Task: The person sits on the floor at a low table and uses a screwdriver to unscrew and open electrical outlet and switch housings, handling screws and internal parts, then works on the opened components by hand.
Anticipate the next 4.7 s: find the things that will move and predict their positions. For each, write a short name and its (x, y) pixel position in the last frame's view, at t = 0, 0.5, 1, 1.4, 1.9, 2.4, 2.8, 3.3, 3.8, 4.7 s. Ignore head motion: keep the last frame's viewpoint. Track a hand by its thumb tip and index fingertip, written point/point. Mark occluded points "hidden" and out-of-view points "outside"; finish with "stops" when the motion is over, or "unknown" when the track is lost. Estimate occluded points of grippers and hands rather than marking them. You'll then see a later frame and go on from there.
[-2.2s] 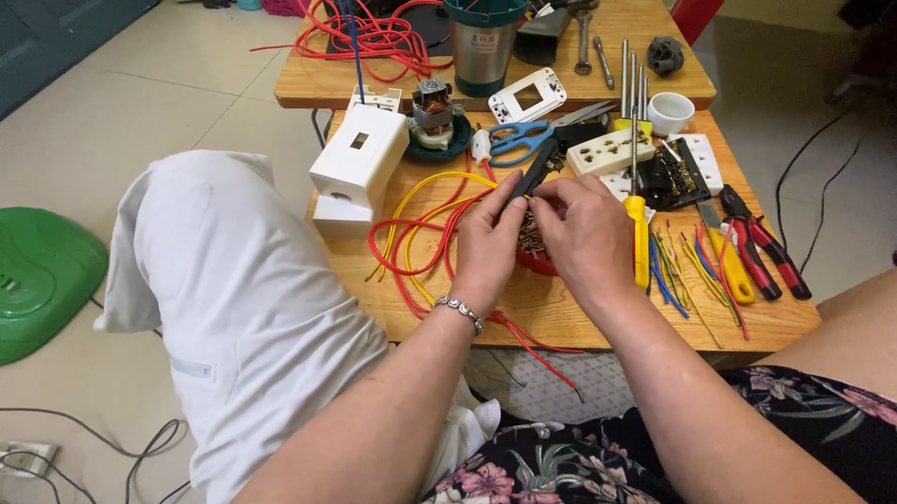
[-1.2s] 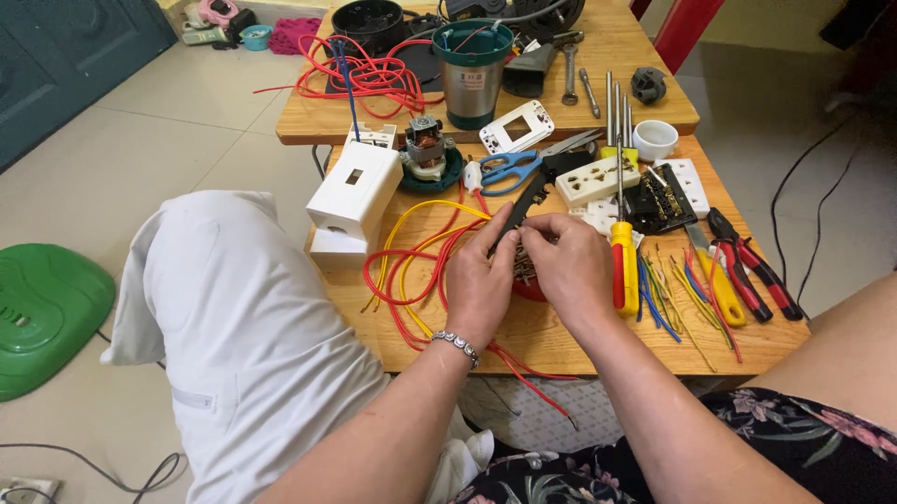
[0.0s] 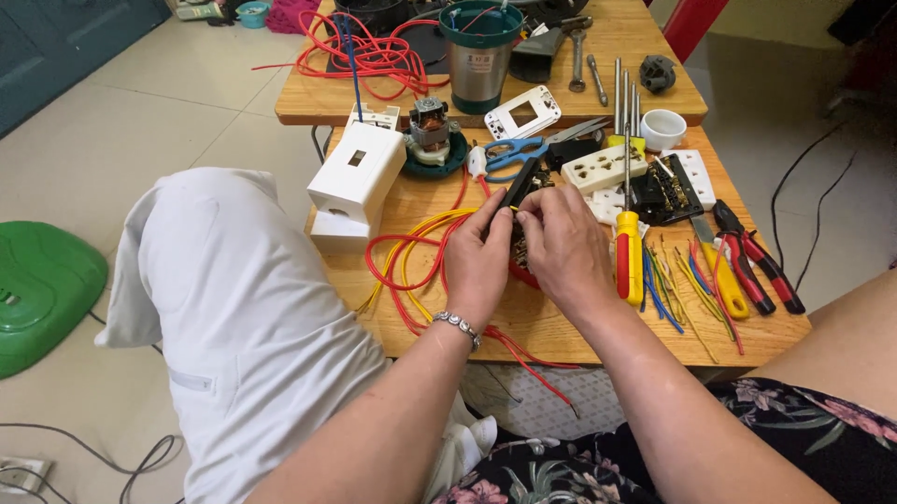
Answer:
long yellow wire: (418, 225) (414, 223) (416, 220) (416, 209) (416, 201) (415, 205) (414, 208) (414, 205) (414, 204) (420, 218)
right hand: (524, 215)/(528, 213) (537, 208)/(529, 213) (548, 203)/(537, 201) (532, 217)/(537, 225) (536, 214)/(527, 220) (522, 229)/(531, 220) (525, 229)/(525, 227) (529, 220)/(515, 228) (531, 220)/(525, 235) (497, 216)/(520, 218)

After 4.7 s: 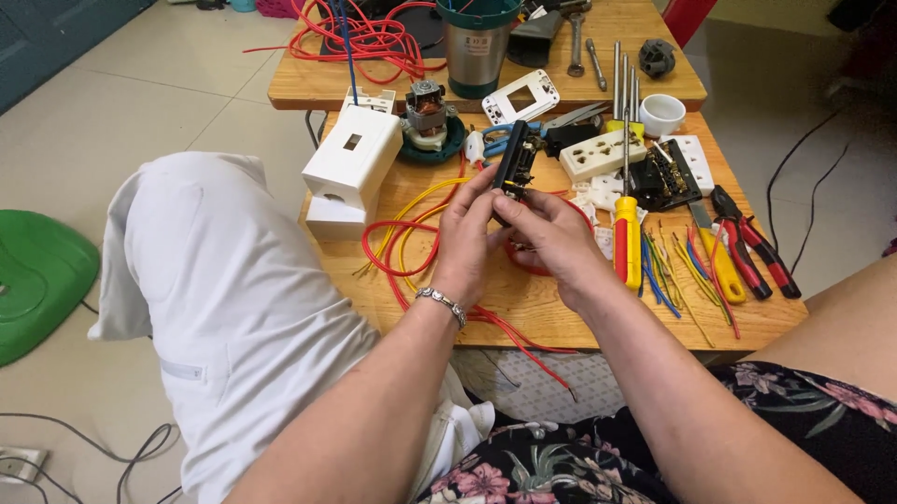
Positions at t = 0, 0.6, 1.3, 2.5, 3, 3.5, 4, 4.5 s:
black switch housing: (513, 168) (533, 169) (514, 165) (497, 194) (501, 201) (499, 188) (507, 183) (506, 184)
left hand: (499, 191)/(499, 163) (490, 177)/(496, 178) (495, 186)/(498, 174) (489, 175)/(497, 189) (496, 181)/(501, 199) (512, 185)/(510, 196) (516, 202)/(514, 214) (512, 199)/(513, 212)
right hand: (495, 198)/(517, 200) (501, 204)/(519, 195) (505, 220)/(545, 160) (516, 209)/(514, 191) (520, 213)/(514, 200) (523, 213)/(525, 205) (523, 213)/(526, 215) (520, 212)/(524, 215)

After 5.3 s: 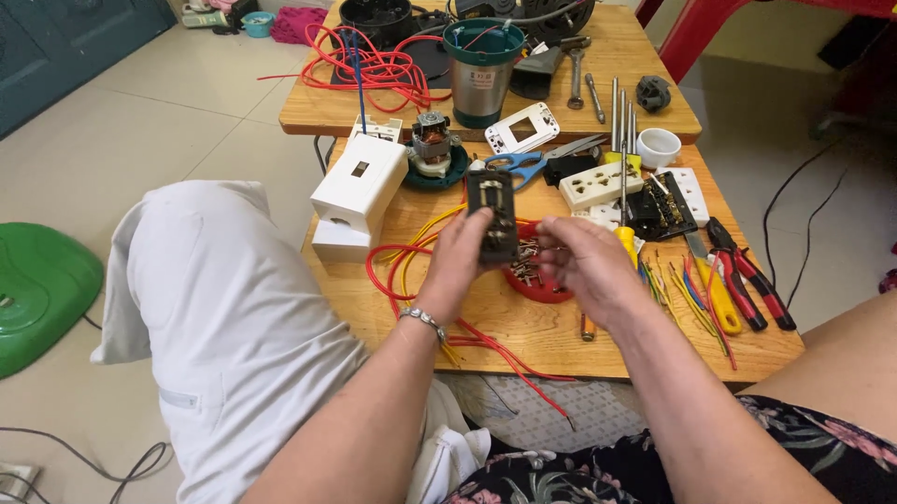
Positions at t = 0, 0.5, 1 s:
black switch housing: (492, 216) (498, 225) (502, 231)
left hand: (488, 210)/(496, 211) (492, 209)/(498, 219) (492, 217)/(512, 230)
right hand: (546, 220)/(541, 224) (521, 242)/(517, 221) (522, 245)/(518, 230)

